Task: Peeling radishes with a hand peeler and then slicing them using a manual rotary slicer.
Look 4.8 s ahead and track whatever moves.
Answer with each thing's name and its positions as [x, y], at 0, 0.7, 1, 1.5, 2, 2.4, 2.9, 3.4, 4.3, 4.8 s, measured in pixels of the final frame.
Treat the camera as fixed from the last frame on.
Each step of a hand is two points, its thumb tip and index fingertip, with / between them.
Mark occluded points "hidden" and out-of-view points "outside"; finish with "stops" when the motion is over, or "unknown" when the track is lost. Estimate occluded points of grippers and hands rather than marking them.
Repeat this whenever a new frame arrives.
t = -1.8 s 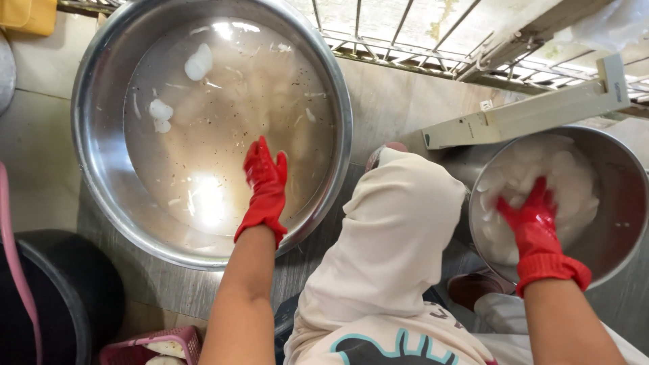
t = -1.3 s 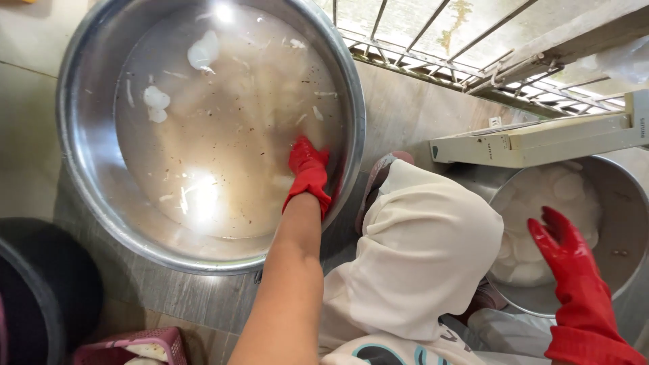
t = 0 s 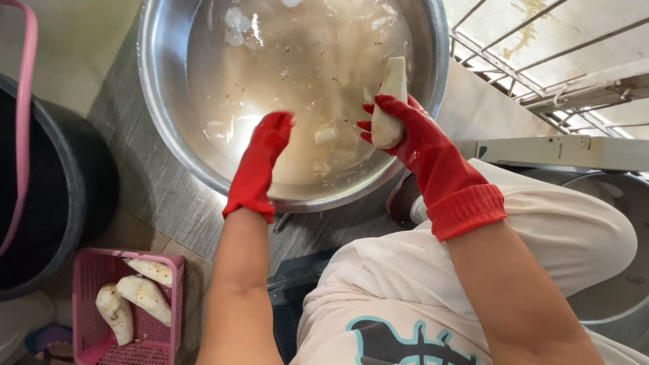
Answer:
white radish: [389, 104] [370, 106] [372, 113] [374, 118] [368, 133] [378, 140] [371, 133] [375, 127] [375, 125] [370, 127]
metal Y-shaped peeler: [282, 222] [278, 217] [279, 204] [282, 172] [331, 136] [353, 139] [345, 131] [341, 120] [309, 84] [313, 94]
left hand: [294, 117]/[289, 113] [281, 220]/[273, 212] [295, 199]/[292, 198] [274, 211]/[282, 225] [333, 93]/[312, 126] [347, 104]/[334, 117] [345, 86]/[333, 102] [346, 73]/[325, 97] [298, 27]/[277, 72] [308, 41]/[280, 76]
right hand: [378, 95]/[388, 88] [377, 85]/[358, 100] [375, 99]/[365, 108] [381, 103]/[372, 112] [376, 118]/[363, 122] [381, 131]/[362, 131] [379, 110]/[372, 127] [384, 111]/[377, 124] [389, 111]/[376, 106] [379, 109]/[370, 101]

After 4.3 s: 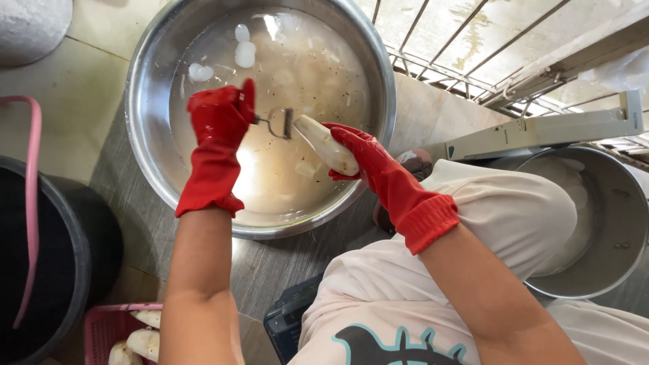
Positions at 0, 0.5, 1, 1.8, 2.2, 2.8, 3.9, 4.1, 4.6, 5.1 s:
metal Y-shaped peeler: [268, 122] [275, 130] [275, 124] [254, 119] [273, 134] [297, 148] [252, 116] [290, 140] [282, 133] [255, 116]
left hand: [247, 78]/[237, 117] [259, 88]/[242, 120] [261, 90]/[262, 119] [231, 78]/[220, 115] [257, 90]/[242, 123] [287, 102]/[269, 133] [223, 87]/[223, 116] [277, 91]/[261, 124] [264, 85]/[251, 119] [229, 79]/[222, 115]
right hand: [332, 131]/[326, 129] [325, 131]/[321, 126] [336, 133]/[323, 139] [337, 131]/[323, 139] [333, 134]/[325, 147] [329, 126]/[324, 136] [345, 119]/[327, 147] [331, 123]/[322, 146] [338, 130]/[321, 149] [343, 129]/[322, 151]

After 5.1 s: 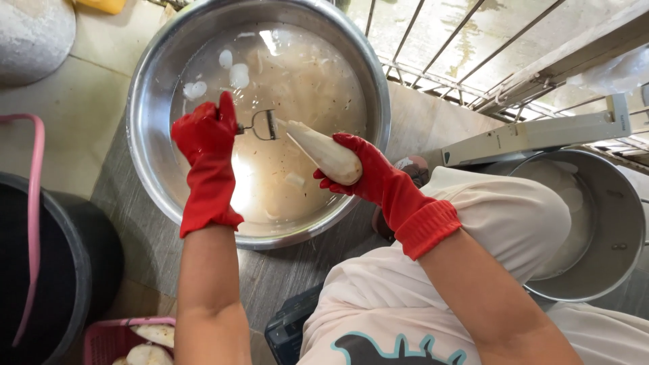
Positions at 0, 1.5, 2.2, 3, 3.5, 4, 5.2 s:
metal Y-shaped peeler: [251, 128] [270, 133] [296, 150] [267, 143] [251, 126] [277, 146] [294, 158]
left hand: [225, 92]/[219, 127] [256, 92]/[241, 124] [288, 103]/[272, 128] [245, 108]/[247, 141] [222, 96]/[221, 124] [257, 103]/[248, 136] [283, 110]/[271, 141]
right hand: [338, 137]/[318, 159] [327, 130]/[321, 149] [328, 135]/[318, 157] [332, 134]/[316, 152] [335, 134]/[320, 155] [330, 135]/[316, 151] [322, 139]/[314, 161]

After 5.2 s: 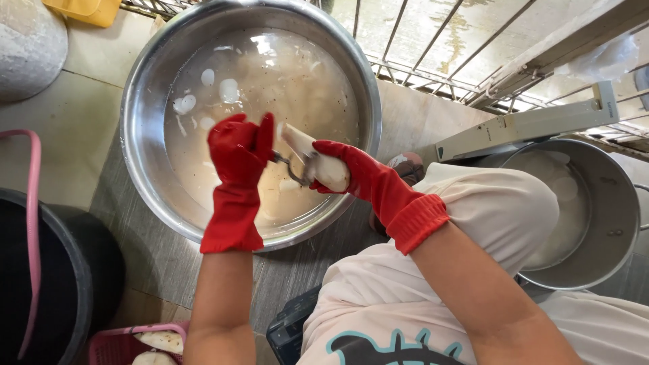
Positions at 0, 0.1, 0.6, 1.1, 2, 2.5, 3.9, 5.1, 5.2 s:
white radish: [317, 160] [323, 156] [325, 154] [336, 132] [350, 110] [344, 120] [351, 120] [345, 117] [352, 118]
metal Y-shaped peeler: [288, 163] [263, 143] [264, 150] [293, 146] [318, 165] [323, 149] [328, 157] [319, 154] [327, 152]
left hand: [274, 116]/[264, 147] [237, 105]/[235, 138] [232, 118]/[237, 153] [303, 158]/[288, 150] [314, 176]/[308, 178] [322, 162]/[321, 160] [327, 170]/[322, 166] [320, 165]/[316, 158] [326, 165]/[326, 160]
right hand: [314, 143]/[308, 165] [326, 137]/[313, 161] [326, 137]/[314, 156] [334, 117]/[329, 124] [346, 98]/[356, 94] [343, 103]/[347, 112] [339, 104]/[348, 106] [346, 100]/[339, 106] [344, 100]/[341, 109]

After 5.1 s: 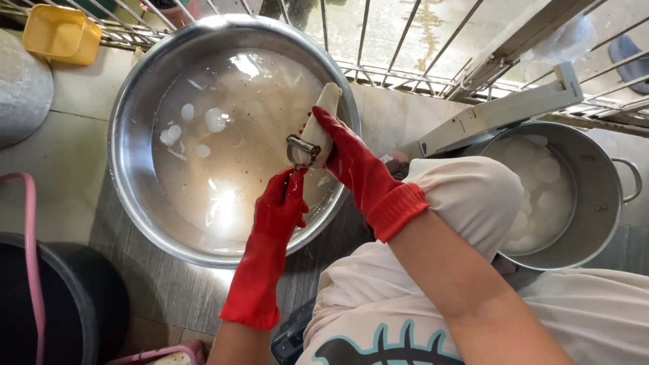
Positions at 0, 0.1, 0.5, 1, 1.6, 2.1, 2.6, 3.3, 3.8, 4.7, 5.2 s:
white radish: [320, 126] [327, 126] [342, 119] [340, 117] [336, 124] [343, 115] [340, 117] [319, 130] [340, 114] [349, 106] [327, 117]
metal Y-shaped peeler: [298, 164] [305, 162] [299, 195] [294, 198] [296, 138] [296, 189] [294, 187] [277, 157] [314, 146] [305, 202] [307, 165]
left hand: [299, 175]/[297, 169] [305, 175]/[306, 170] [300, 202]/[296, 203] [295, 206]/[288, 206] [305, 155]/[296, 142] [295, 209]/[294, 195] [291, 203]/[285, 191] [294, 173]/[279, 155] [314, 170]/[304, 150] [309, 218]/[300, 201] [306, 185]/[296, 162]
right hand: [318, 110]/[315, 116] [316, 110]/[317, 119] [337, 96]/[345, 105] [343, 91]/[343, 103] [343, 106]/[325, 104] [337, 96]/[342, 99] [340, 96]/[341, 102] [327, 108]/[315, 118] [331, 101]/[331, 107] [353, 82]/[345, 89] [324, 103]/[331, 100]

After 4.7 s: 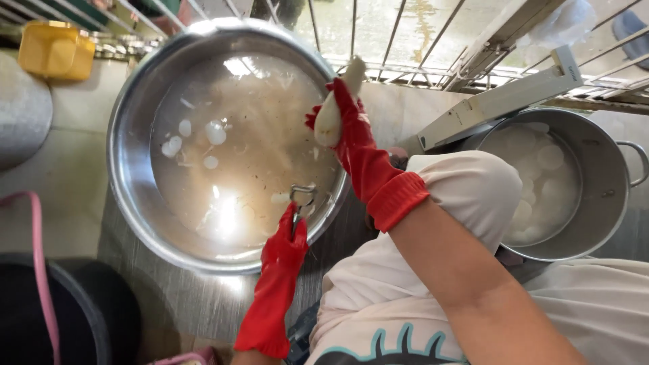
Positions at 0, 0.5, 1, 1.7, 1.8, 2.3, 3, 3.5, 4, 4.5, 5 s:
white radish: [336, 105] [314, 118] [320, 127] [317, 124] [314, 125] [332, 96] [329, 111] [318, 117] [324, 118] [317, 120] [323, 128]
metal Y-shaped peeler: [299, 205] [297, 169] [296, 195] [295, 176] [293, 180] [265, 210] [309, 148] [283, 158] [288, 202] [278, 202] [310, 164]
left hand: [303, 221]/[294, 204] [297, 189]/[286, 167] [298, 211]/[285, 194] [297, 196]/[285, 178] [295, 202]/[284, 183] [274, 223]/[262, 213] [302, 171]/[293, 150] [289, 181]/[277, 160] [292, 216]/[284, 204] [278, 200]/[268, 187] [299, 181]/[297, 161]
right hand: [338, 82]/[331, 88] [310, 105]/[318, 100] [321, 101]/[322, 114] [315, 108]/[317, 112] [312, 109]/[315, 114] [350, 74]/[332, 75] [327, 93]/[318, 89] [328, 96]/[317, 98] [335, 98]/[318, 110] [323, 102]/[297, 107] [321, 109]/[313, 125]

